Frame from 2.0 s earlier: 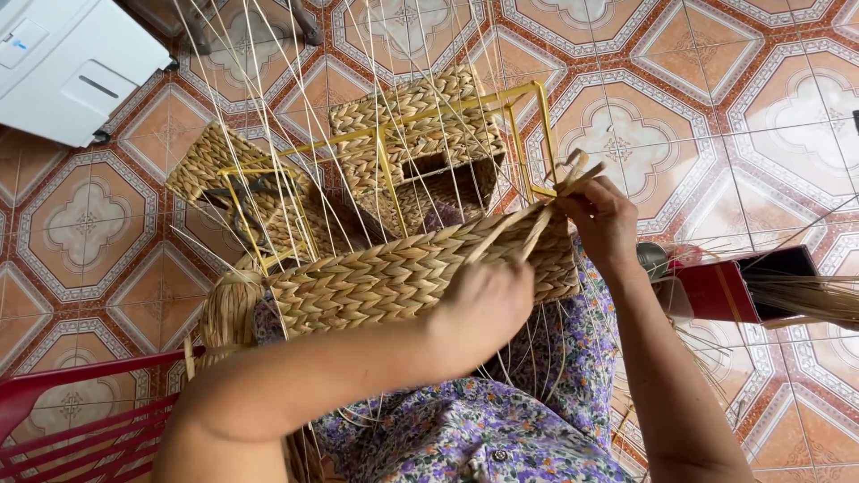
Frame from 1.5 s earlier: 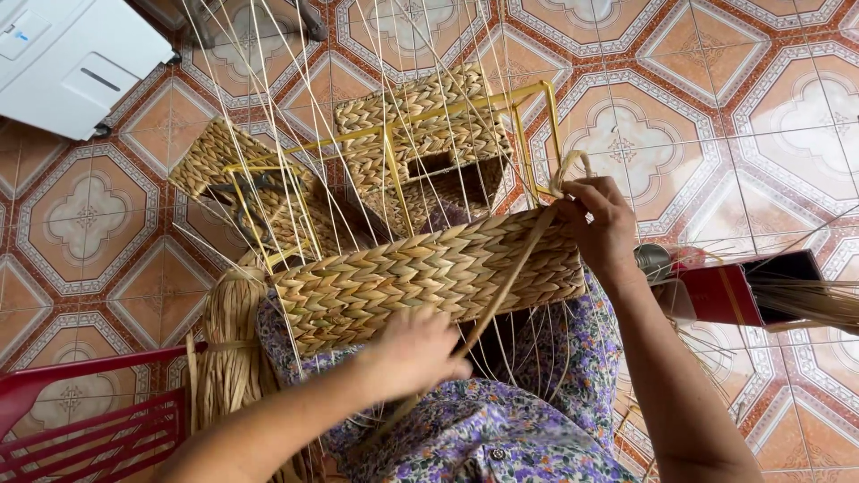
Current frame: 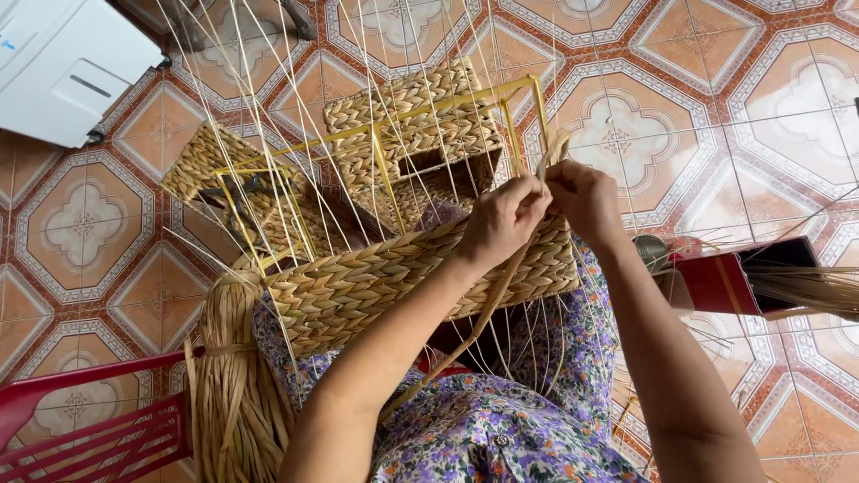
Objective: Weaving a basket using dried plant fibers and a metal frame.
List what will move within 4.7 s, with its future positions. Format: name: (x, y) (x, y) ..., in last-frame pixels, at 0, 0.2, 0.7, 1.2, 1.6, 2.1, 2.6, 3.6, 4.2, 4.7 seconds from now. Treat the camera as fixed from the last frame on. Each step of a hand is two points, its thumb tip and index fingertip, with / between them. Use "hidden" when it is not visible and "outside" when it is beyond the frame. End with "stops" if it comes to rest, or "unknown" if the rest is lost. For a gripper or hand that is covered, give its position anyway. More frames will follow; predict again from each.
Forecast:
long tan dried fiber strand: (481, 325) (482, 326) (481, 326) (483, 326) (480, 326) (429, 229) (381, 251) (472, 278) (353, 152) (369, 260)
pale dried fiber strand: (552, 154) (538, 159) (542, 159) (535, 177) (418, 235) (467, 197) (420, 174) (373, 185) (476, 218) (385, 243)
left hand: (544, 196)/(541, 195) (529, 195)/(534, 180) (515, 191)/(518, 189) (514, 210)/(510, 202) (371, 257)/(367, 247) (523, 227)/(520, 207) (478, 222)/(483, 217) (494, 163)/(486, 129) (459, 212)/(442, 193) (489, 200)/(486, 192)
right hand: (545, 186)/(541, 184) (542, 193)/(536, 191) (543, 192)/(543, 177) (546, 184)/(552, 181) (546, 178)/(549, 178) (552, 170)/(550, 163) (523, 199)/(520, 184) (534, 189)/(540, 196) (530, 181)/(533, 178) (521, 204)/(512, 191)

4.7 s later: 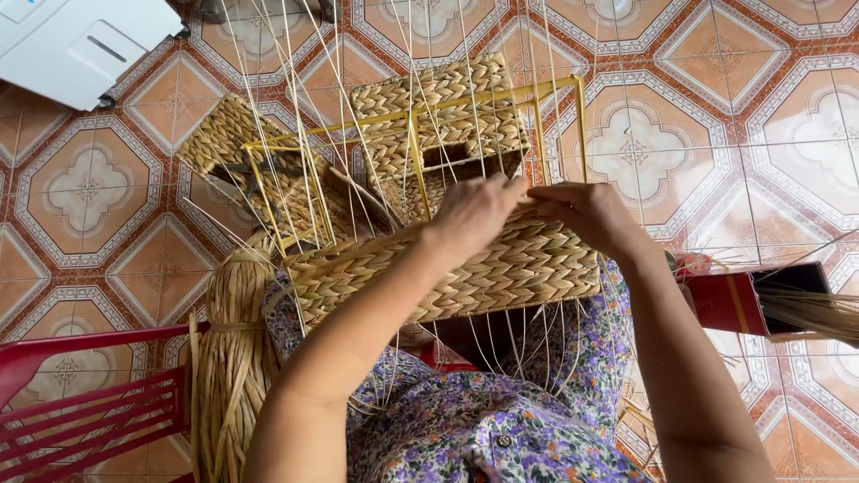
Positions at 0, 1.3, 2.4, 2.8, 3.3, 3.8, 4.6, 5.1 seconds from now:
partly woven basket on yellow metal frame: (440, 243) (439, 243) (446, 240) (463, 243) (458, 243) (459, 242) (488, 237) (489, 243)
long tan dried fiber strand: (383, 250) (392, 256) (399, 270) stops
pale dried fiber strand: (403, 233) (419, 150) (472, 274) stops
flat dried fiber strand: (193, 345) (193, 345) (193, 345) (194, 332) (196, 336) (195, 333) (192, 336) (95, 244)
left hand: (512, 197)/(509, 189) (475, 166)/(491, 184) (411, 244)/(415, 230) (207, 320)/(203, 310) (228, 350)/(224, 349) (219, 345)/(213, 348) (197, 339)/(193, 348) (111, 257)/(105, 239)
right hand: (544, 203)/(535, 189) (540, 188)/(537, 191) (626, 179)/(619, 166) (626, 220)/(609, 235) (623, 223)/(608, 221) (623, 224)/(609, 221) (641, 236)/(628, 236) (657, 227)/(660, 211)

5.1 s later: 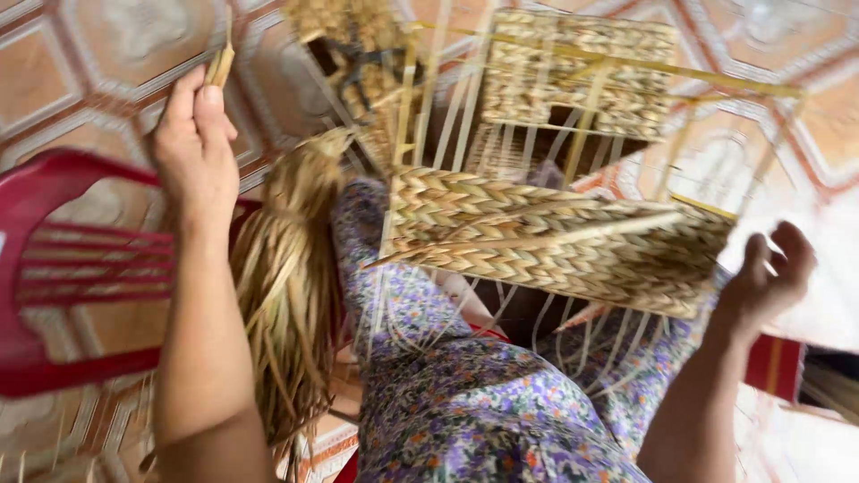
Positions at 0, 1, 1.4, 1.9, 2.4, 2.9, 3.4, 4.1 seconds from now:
partly woven basket on yellow metal frame: (564, 212) (530, 201) (532, 198) (536, 197) (529, 201) (535, 200) stops
pale dried fiber strand: (557, 240) (557, 240) (476, 238) (615, 161) (680, 67) hidden hidden hidden
flat dried fiber strand: (219, 70) (553, 183) (555, 177) (492, 169) (523, 181) (494, 198) (494, 185) (500, 129)
left hand: (215, 95)/(213, 74) (659, 195)/(659, 187) (649, 189)/(640, 188) (614, 163)/(598, 167) (655, 139)/(651, 148) (664, 143)/(688, 81) (608, 195)/(605, 179) (632, 166)/(633, 144)
right hand: (757, 241)/(766, 226) (688, 218)/(691, 214) (682, 173)/(680, 174) (652, 184)/(651, 168) (659, 170)/(659, 171) (639, 174)/(637, 171) (640, 174)/(651, 171) (616, 170)/(618, 172)

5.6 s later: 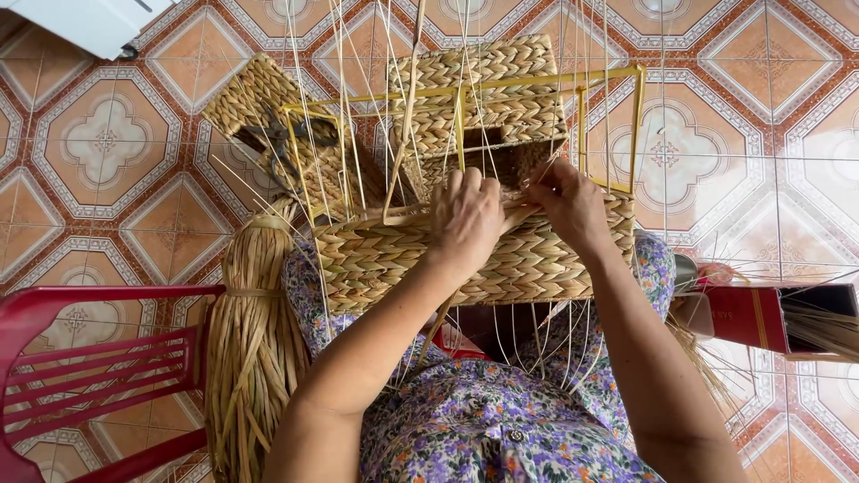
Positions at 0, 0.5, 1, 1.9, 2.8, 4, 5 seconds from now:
flat dried fiber strand: (446, 306) (395, 283) (406, 101) (468, 240) (465, 205) (306, 255) (326, 288)
left hand: (501, 205)/(485, 196) (476, 213)/(473, 215) (495, 183)/(505, 182) (446, 225)/(435, 218) (441, 199)/(443, 198) (468, 203)/(462, 182) (469, 219)/(454, 205)
right hand: (534, 188)/(537, 183) (532, 196)/(522, 180) (519, 191)/(521, 183) (515, 185)/(519, 185) (500, 212)/(492, 197) (494, 201)/(496, 196) (495, 188)/(500, 183)

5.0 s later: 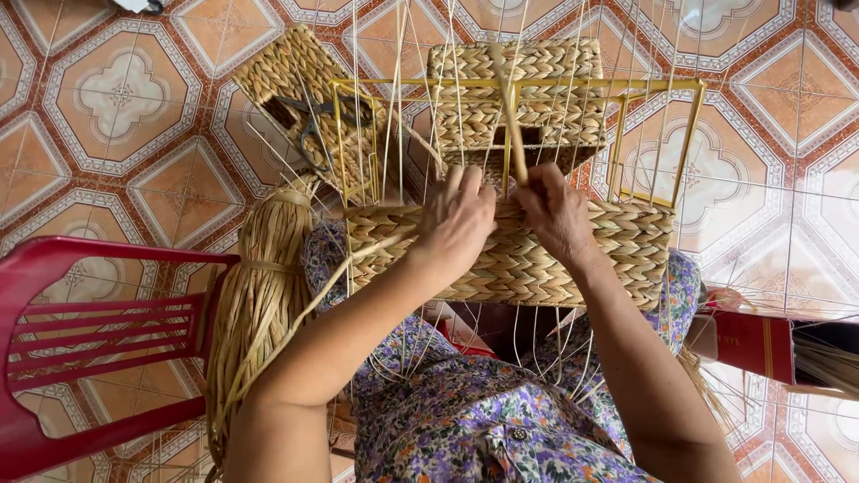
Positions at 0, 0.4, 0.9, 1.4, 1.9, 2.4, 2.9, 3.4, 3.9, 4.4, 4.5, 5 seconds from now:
partly woven basket on yellow metal frame: (510, 221) (512, 225) (514, 221) (516, 220) (515, 224) (517, 224) (521, 224) (521, 221) (521, 223) stops
flat dried fiber strand: (342, 271) (511, 243) (478, 328) (470, 323) (381, 215) (395, 132) (359, 131) (319, 255) (313, 262) (322, 267) (322, 270) (443, 236)
left hand: (495, 217)/(482, 202) (503, 265)/(490, 251) (513, 168)/(509, 157) (426, 205)/(433, 206) (478, 228)/(475, 232) (489, 196)/(479, 207) (500, 201)/(508, 186) (479, 234)/(471, 198) (477, 189)/(454, 182) (499, 194)/(496, 196) (491, 212)/(494, 208) (445, 208)/(432, 212)
right hand: (523, 189)/(529, 185) (523, 178)/(532, 172) (513, 194)/(514, 203) (573, 173)/(554, 169) (524, 204)/(511, 189) (507, 192)/(511, 184) (505, 193)/(504, 184) (509, 190)/(514, 177) (488, 197)/(491, 191) (496, 189)/(501, 190) (495, 191)/(500, 187) (487, 199)/(492, 192)

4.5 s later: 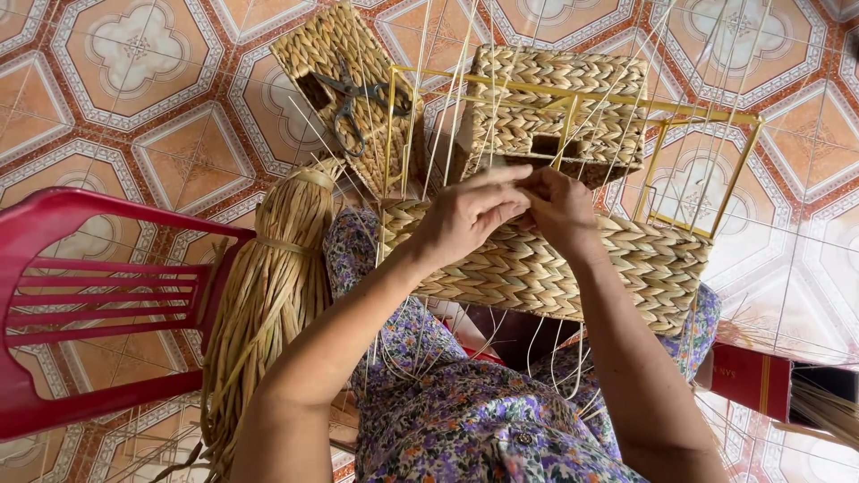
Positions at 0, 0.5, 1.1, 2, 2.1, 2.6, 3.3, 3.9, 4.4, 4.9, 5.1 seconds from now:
flat dried fiber strand: (336, 255) (461, 232) (326, 277) (370, 117) (340, 170) (342, 244) (324, 251) (448, 224) (394, 267) (405, 267) (405, 267)
left hand: (521, 210)/(522, 207) (466, 204)/(452, 207) (463, 213)/(467, 189) (495, 198)/(505, 194) (485, 205)/(483, 175) (472, 224)/(464, 196) (479, 194)/(476, 196) (451, 193)/(431, 169) (358, 194)/(356, 182) (304, 288)/(249, 250) (296, 305)/(254, 250)
right hand: (518, 191)/(522, 189) (509, 199)/(514, 192) (496, 211)/(492, 197) (501, 202)/(500, 188) (496, 202)/(498, 196) (498, 189)/(502, 184) (488, 193)/(488, 188) (466, 203)/(467, 186) (501, 197)/(499, 178) (625, 265)/(619, 265) (621, 265)/(617, 267)

